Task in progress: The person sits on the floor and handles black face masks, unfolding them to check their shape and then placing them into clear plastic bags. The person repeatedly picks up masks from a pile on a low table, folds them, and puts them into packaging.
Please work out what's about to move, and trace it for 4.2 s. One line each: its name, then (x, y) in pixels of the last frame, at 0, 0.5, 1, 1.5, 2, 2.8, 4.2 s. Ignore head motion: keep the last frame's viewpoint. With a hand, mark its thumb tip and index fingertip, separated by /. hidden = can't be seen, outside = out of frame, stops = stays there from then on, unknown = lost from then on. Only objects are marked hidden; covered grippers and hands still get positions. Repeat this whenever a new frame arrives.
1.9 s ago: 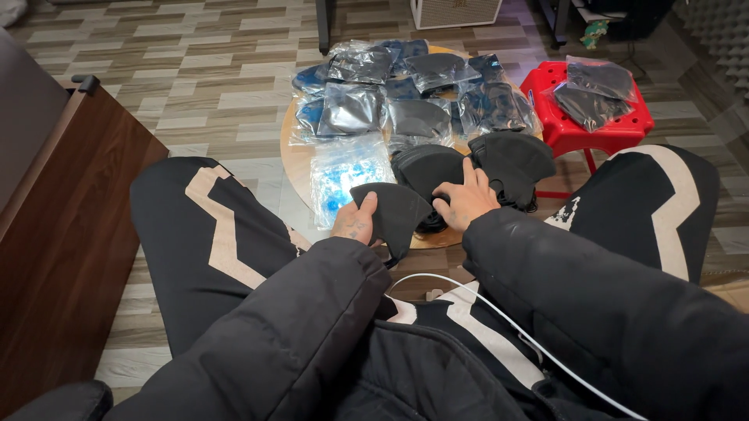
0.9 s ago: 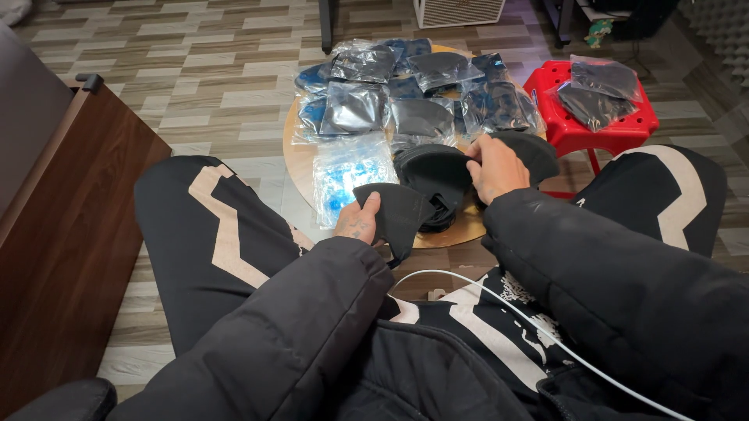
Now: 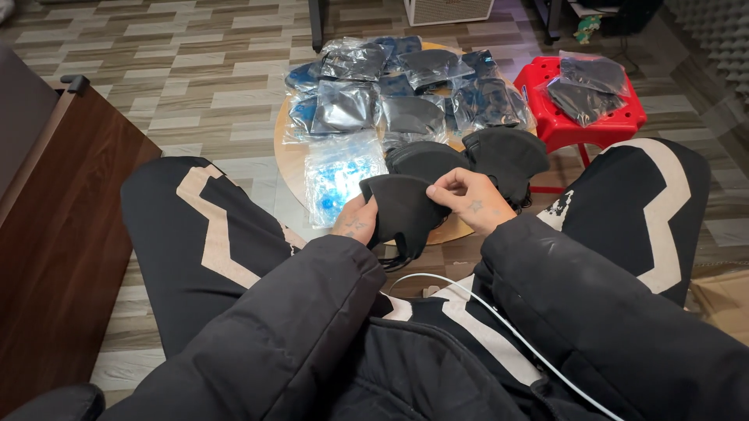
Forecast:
stack of black face masks: (396, 210) (405, 211) (409, 207) (378, 205) (388, 208) (383, 203) (404, 203)
black face mask: (426, 161) (426, 161) (426, 161) (426, 161) (426, 161) (449, 156) hidden
left hand: (386, 182)/(374, 187) (398, 174)/(382, 191) (373, 165)/(390, 160) (369, 190)/(359, 201) (373, 194)/(359, 200) (368, 190)/(360, 196) (363, 162)/(381, 157)
right hand: (429, 192)/(433, 191) (428, 189)/(424, 195) (427, 187)/(421, 202) (433, 187)/(433, 187) (438, 192)/(439, 186) (480, 148)/(481, 142) (426, 187)/(418, 197)

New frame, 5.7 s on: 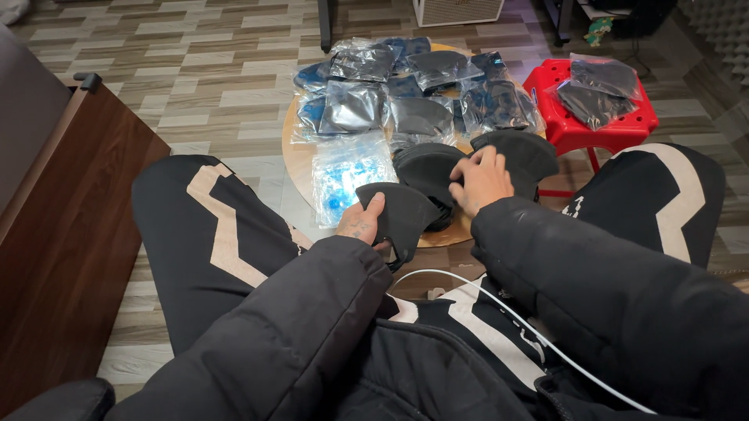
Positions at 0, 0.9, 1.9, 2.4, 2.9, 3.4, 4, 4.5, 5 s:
stack of black face masks: (399, 212) (382, 198) (413, 206) (415, 207) (395, 204) (395, 203) (396, 204) (373, 189) (403, 209)
black face mask: (429, 167) (438, 195) hidden hidden hidden hidden hidden hidden hidden
black face mask: hidden hidden (431, 163) (431, 163) (431, 163) (431, 163) (439, 170) (449, 200) (414, 205)
left hand: (383, 196)/(370, 207) (368, 183)/(358, 191) (401, 170)/(396, 188) (379, 166)/(398, 165) (375, 191)/(368, 200) (378, 191)/(369, 198) (380, 192)/(372, 197) (354, 179)/(346, 185) (402, 183)/(392, 183)
right hand: (452, 189)/(455, 181) (466, 179)/(462, 166) (434, 188)/(430, 198) (431, 186)/(425, 203) (438, 190)/(439, 191) (440, 191)/(441, 187) (472, 163)/(473, 155) (481, 171)/(476, 162) (442, 195)/(445, 188)

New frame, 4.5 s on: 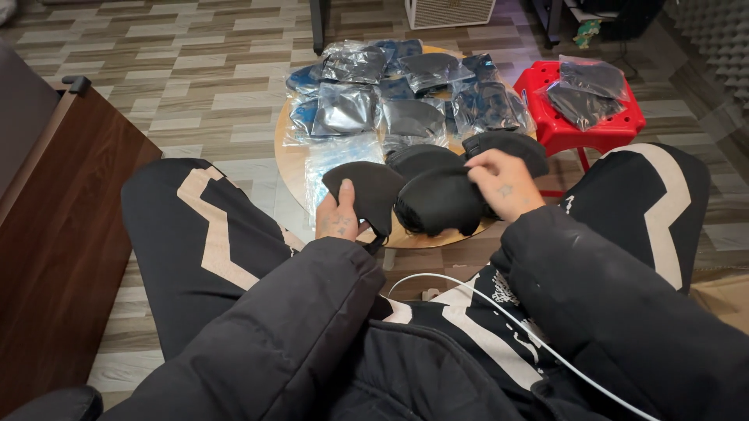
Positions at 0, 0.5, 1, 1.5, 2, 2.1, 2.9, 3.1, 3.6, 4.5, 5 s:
stack of black face masks: (367, 191) (397, 210) (409, 212) (413, 207) (410, 203) (412, 204) (385, 206) (386, 207) (386, 204) (397, 213) (409, 211)
black face mask: (442, 200) (408, 205) hidden hidden hidden hidden hidden hidden hidden hidden hidden
black face mask: (423, 160) (423, 160) (423, 160) (423, 160) (423, 160) (423, 160) (423, 160) (423, 160) (432, 170) (407, 207) hidden
left hand: (348, 181)/(340, 187) (396, 184)/(386, 184) (402, 179)/(386, 189) (372, 168)/(393, 166) (367, 162)/(395, 163) (389, 169)/(401, 181) (374, 190)/(358, 198) (374, 192)/(360, 197) (375, 189)/(361, 196) (398, 187)/(386, 186) (401, 174)/(388, 190)
right hand: (474, 172)/(469, 162) (436, 195)/(439, 188) (433, 191)/(430, 201) (435, 183)/(429, 203) (434, 176)/(427, 196) (432, 176)/(426, 195) (433, 195)/(433, 188) (437, 193)/(436, 188) (467, 167)/(466, 151) (431, 191)/(437, 191) (425, 186)/(423, 193)

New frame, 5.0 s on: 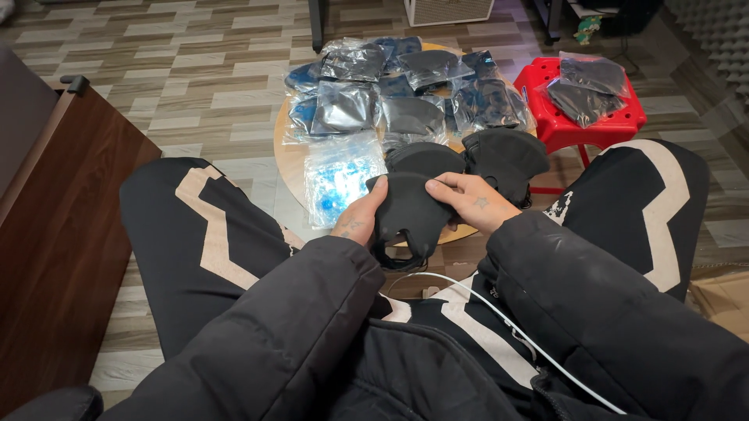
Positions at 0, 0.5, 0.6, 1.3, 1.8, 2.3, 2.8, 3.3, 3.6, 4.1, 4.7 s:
stack of black face masks: (410, 208) (411, 204) (412, 205) (389, 206) (390, 208) (390, 207) (375, 198) (396, 210) (404, 210) (409, 200) (409, 203)
black face mask: (425, 160) (425, 160) (425, 160) (425, 160) (425, 160) (425, 166) (432, 194) (405, 204) hidden hidden hidden
left hand: (401, 171)/(388, 188) (372, 164)/(392, 161) (373, 163)/(393, 160) (381, 191)/(365, 198) (377, 191)/(362, 197) (376, 192)/(361, 198) (362, 183)/(347, 190) (400, 181)/(387, 182) (399, 179)/(384, 188) (368, 163)/(382, 161) (375, 167)/(391, 164)
right hand: (425, 184)/(423, 190) (429, 180)/(423, 198) (429, 179)/(423, 200) (433, 185)/(433, 185) (438, 194)/(436, 187) (457, 172)/(457, 157) (463, 176)/(459, 171) (435, 195)/(434, 197) (434, 198)/(431, 208) (433, 182)/(429, 198) (427, 181)/(420, 199)

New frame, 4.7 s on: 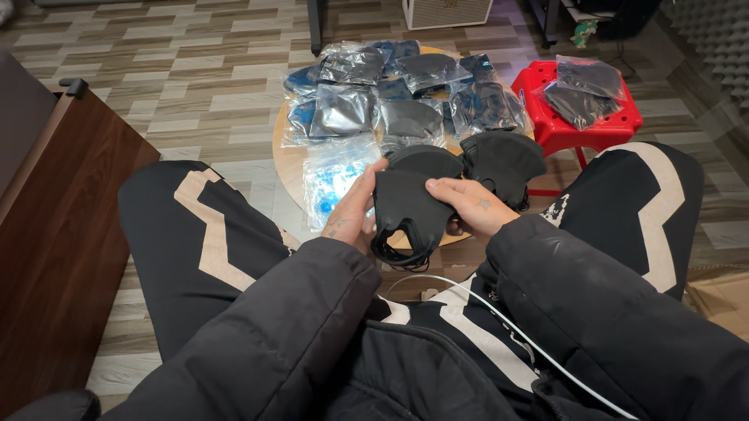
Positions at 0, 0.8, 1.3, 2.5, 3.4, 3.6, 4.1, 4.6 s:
stack of black face masks: (408, 206) (386, 206) (386, 207) (391, 209) (402, 199) (401, 202) (388, 202) (386, 204)
black face mask: (424, 161) (424, 161) (419, 171) (403, 198) hidden hidden hidden hidden
left hand: (375, 170)/(391, 167) (373, 194)/(360, 202) (373, 194)/(359, 201) (392, 180)/(382, 183) (360, 161)/(380, 156) (362, 161)/(380, 158) (376, 192)/(369, 200) (376, 191)/(360, 200)
right hand: (426, 184)/(420, 202) (432, 195)/(433, 190) (449, 176)/(453, 159) (425, 183)/(432, 180) (421, 178)/(415, 195) (418, 180)/(413, 198) (428, 171)/(429, 187) (435, 192)/(433, 187)

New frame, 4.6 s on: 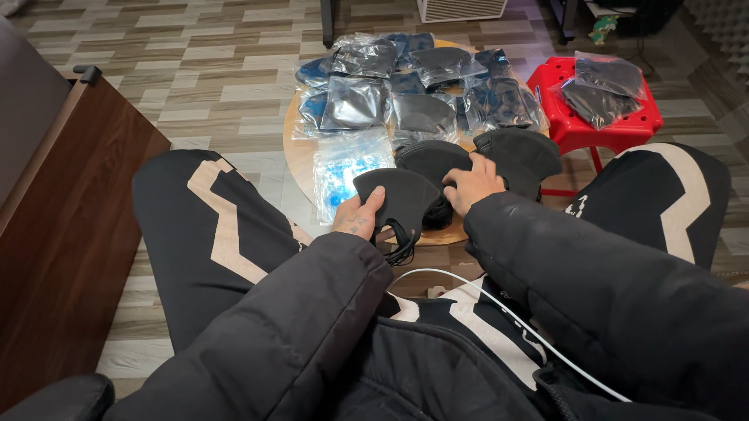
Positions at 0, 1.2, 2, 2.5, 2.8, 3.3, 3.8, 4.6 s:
stack of black face masks: (399, 199) (401, 200) (419, 196) (418, 198) (420, 199) (396, 199) stops
black face mask: (432, 161) (412, 205) hidden hidden hidden hidden hidden hidden
left hand: (390, 186)/(372, 194) (386, 192)/(371, 186) (400, 163)/(396, 183) (384, 157)/(406, 154) (387, 156)/(404, 160) (375, 187)/(364, 195) (384, 187)/(365, 195) (376, 190)/(361, 197)
right hand: (448, 188)/(446, 183) (439, 187)/(439, 179) (442, 178)/(436, 191) (438, 179)/(428, 194) (437, 170)/(432, 190) (443, 188)/(445, 187) (453, 185)/(461, 176) (479, 157)/(481, 153)

